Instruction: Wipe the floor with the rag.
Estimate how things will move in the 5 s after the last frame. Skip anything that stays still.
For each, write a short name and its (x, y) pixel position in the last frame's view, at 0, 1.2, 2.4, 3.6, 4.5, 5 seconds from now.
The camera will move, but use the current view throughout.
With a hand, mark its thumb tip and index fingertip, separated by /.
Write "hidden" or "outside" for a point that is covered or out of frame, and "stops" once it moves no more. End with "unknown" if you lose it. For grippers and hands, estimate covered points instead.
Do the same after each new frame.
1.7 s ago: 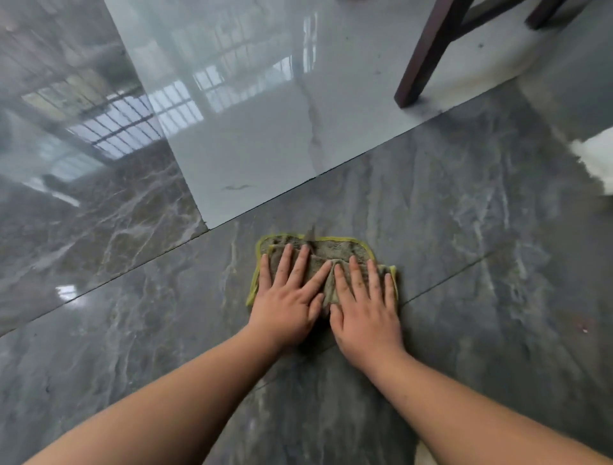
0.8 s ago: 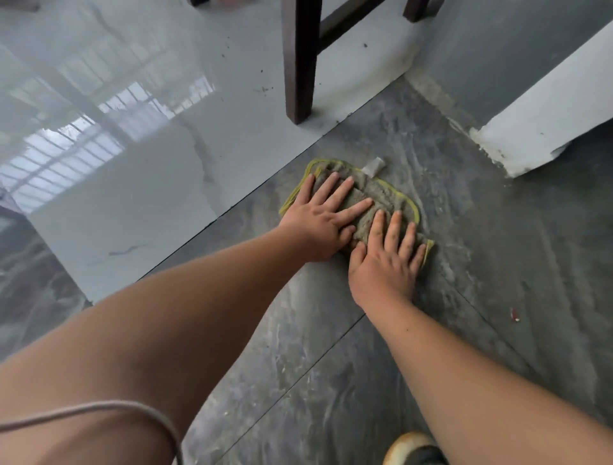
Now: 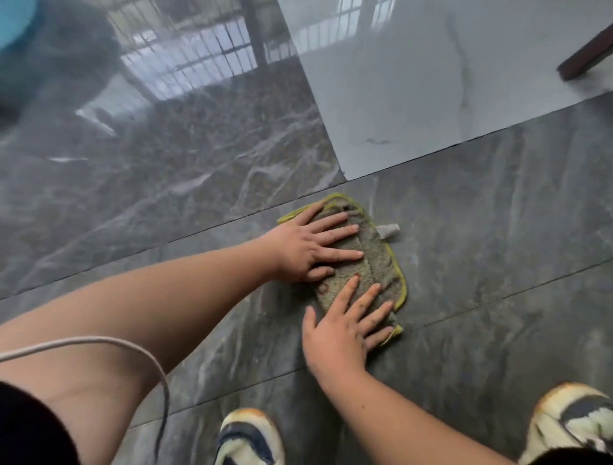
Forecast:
gray-green rag with yellow trim: (351, 266) (322, 267) (337, 261) (332, 247) (293, 258) (289, 263)
left hand: (332, 267)/(356, 250) (325, 284)/(304, 249) (266, 256)/(269, 249) (324, 272)/(319, 229) (271, 270)/(282, 257) (238, 285)/(244, 275)
right hand: (308, 308)/(360, 281) (363, 291)/(338, 260) (392, 223)/(384, 222) (386, 240)/(386, 209) (309, 268)/(306, 224) (322, 248)/(312, 234)

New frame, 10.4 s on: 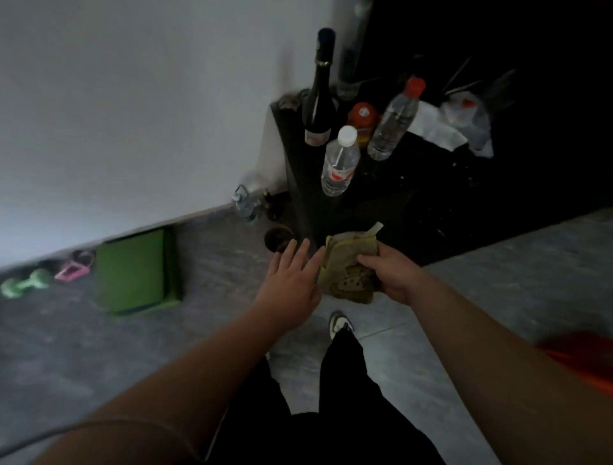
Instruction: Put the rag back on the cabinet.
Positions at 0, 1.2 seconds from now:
gray-green rag with yellow trim: (349, 267) (366, 246)
left hand: (320, 282)/(323, 243) (367, 264)/(357, 242)
right hand: (357, 256)/(350, 245) (373, 263)/(372, 239)

